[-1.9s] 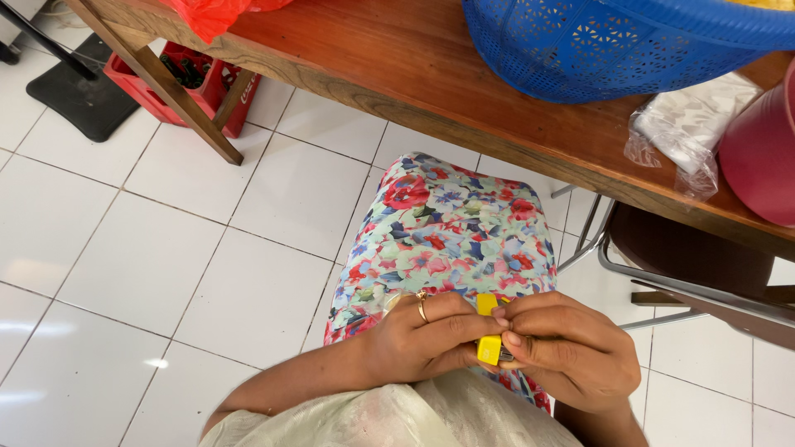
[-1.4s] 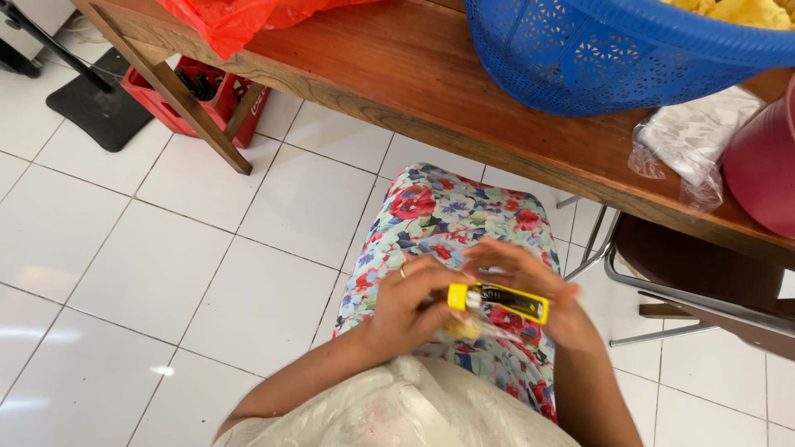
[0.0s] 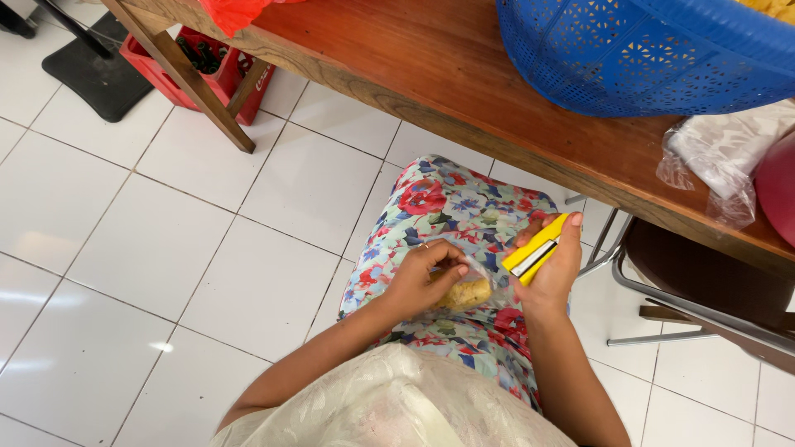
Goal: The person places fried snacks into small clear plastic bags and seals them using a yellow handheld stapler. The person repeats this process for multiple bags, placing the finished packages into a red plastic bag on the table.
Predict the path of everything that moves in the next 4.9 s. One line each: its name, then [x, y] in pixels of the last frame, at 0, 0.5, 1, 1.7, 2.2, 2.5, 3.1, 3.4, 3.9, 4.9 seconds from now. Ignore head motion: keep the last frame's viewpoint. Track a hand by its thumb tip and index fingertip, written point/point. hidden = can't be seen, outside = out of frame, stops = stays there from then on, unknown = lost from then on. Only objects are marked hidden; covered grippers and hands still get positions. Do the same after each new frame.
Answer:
yellow stapler: [537, 248] [524, 252] [522, 256] [511, 250] [508, 252] [516, 248] [592, 265] [604, 261] [577, 232] [603, 139]
small clear bag of fried snacks: [468, 292] [480, 291] [469, 290] [463, 289] [458, 292] [469, 289] [487, 307] [470, 270] outside outside
left hand: [465, 271]/[463, 264] [482, 286]/[480, 281] [493, 299]/[479, 267] [483, 285]/[475, 268] [483, 285]/[473, 270] [483, 287]/[477, 260] [485, 298]/[484, 289] [469, 247]/[463, 242] outside outside
right hand: [581, 216]/[547, 223] [553, 226]/[530, 227] [542, 228]/[526, 236] [499, 230]/[500, 241] [497, 223]/[496, 243] [513, 219]/[506, 233] [627, 243]/[582, 249] [642, 241]/[596, 248] [600, 208]/[576, 215] [586, 153]/[627, 95]

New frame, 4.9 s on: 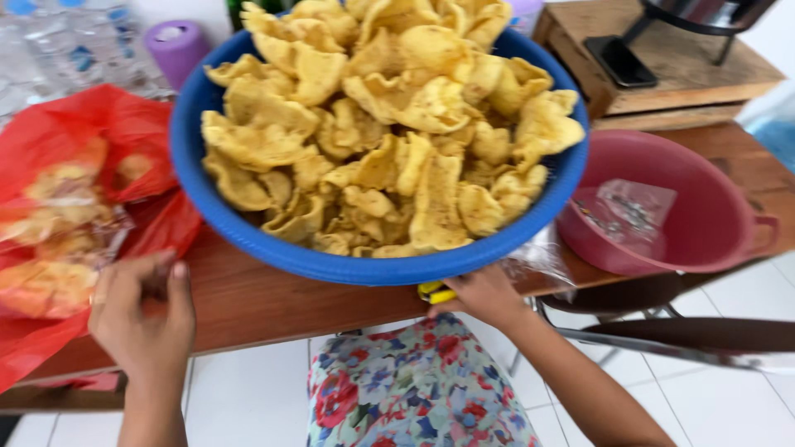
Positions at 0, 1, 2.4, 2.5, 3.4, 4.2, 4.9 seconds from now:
yellow stapler: [437, 292] [440, 275] stops
empty clear plastic bag: hidden hidden hidden [527, 239] [615, 283] [565, 381] [464, 376]
left hand: [177, 264]/[169, 267] [322, 339]/[319, 334] [327, 349]/[324, 345] [327, 350]/[325, 346] [514, 300]/[516, 242] [469, 371]/[480, 356] [403, 394]/[400, 392]
right hand: [431, 317]/[428, 259] [519, 257]/[509, 238] [519, 252]/[522, 248] [522, 260]/[525, 259] [671, 293]/[668, 287] [614, 381]/[608, 378] [536, 360]/[539, 353]

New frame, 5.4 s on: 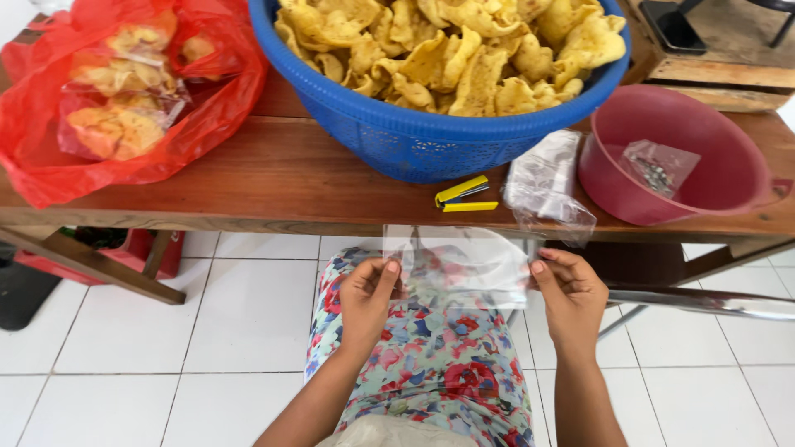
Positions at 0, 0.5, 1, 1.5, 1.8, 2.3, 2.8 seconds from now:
empty clear plastic bag: [460, 267] [459, 269] [484, 300] [495, 307] [494, 311] [495, 308] [480, 299]
left hand: [393, 265]/[400, 270] [398, 272]/[400, 266] [483, 288]/[491, 256] [492, 283]/[488, 280] [489, 280]/[486, 279] [495, 283]/[496, 278] [437, 292]/[442, 272]
right hand: [539, 263]/[541, 256] [536, 258]/[537, 255] [502, 289]/[505, 283] [515, 289]/[522, 282] [512, 290]/[518, 286] [498, 312]/[510, 294] [525, 313]/[525, 306]

